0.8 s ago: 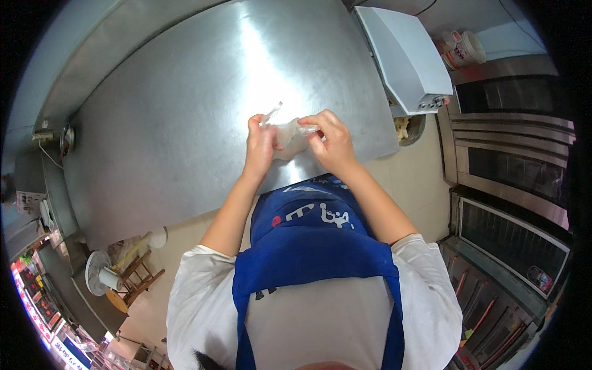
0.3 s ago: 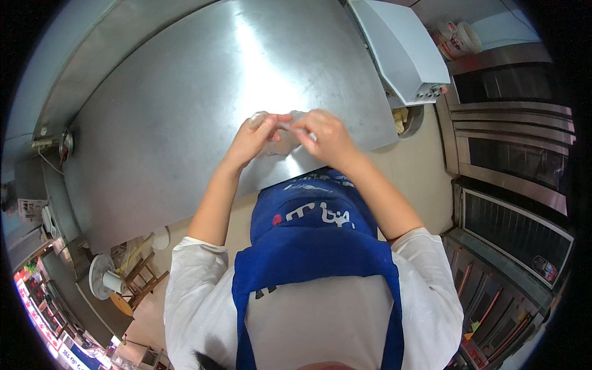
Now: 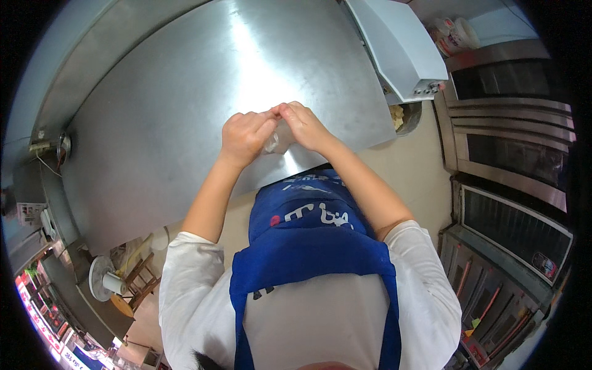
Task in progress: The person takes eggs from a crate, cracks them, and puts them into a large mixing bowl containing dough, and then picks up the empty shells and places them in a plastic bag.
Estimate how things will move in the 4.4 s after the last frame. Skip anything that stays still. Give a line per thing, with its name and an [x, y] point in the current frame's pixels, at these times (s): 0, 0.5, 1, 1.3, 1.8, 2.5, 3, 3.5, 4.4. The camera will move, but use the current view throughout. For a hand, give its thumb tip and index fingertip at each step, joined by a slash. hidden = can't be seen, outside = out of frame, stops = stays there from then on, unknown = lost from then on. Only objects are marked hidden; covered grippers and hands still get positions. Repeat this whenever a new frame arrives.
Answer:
clear plastic bag of eggshells: [278, 138] [277, 137] [280, 131] [271, 127] [277, 131] [279, 132] [272, 140] stops
left hand: [271, 128]/[272, 125] [259, 138]/[252, 142] [266, 133]/[276, 127] [283, 140]/[279, 136] [281, 146]/[276, 144] [272, 147]/[276, 144] [266, 134]/[267, 130] [263, 151]/[263, 145] [272, 163]/[248, 163]
right hand: [281, 109]/[274, 116] [297, 103]/[299, 108] [309, 110]/[304, 110] [271, 134]/[267, 128] [308, 134]/[315, 134] [293, 145]/[293, 137] [275, 132]/[270, 131] [273, 145]/[277, 144] [296, 132]/[292, 129]

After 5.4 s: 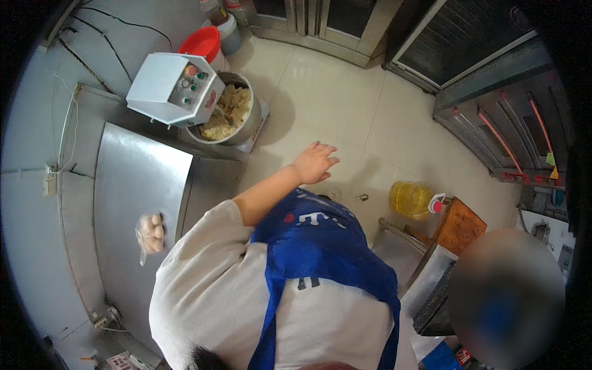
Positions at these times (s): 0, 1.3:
left hand: [325, 174]/[334, 159] [212, 114]/[201, 109]
right hand: [370, 272]/[371, 275] [402, 148]/[402, 150]

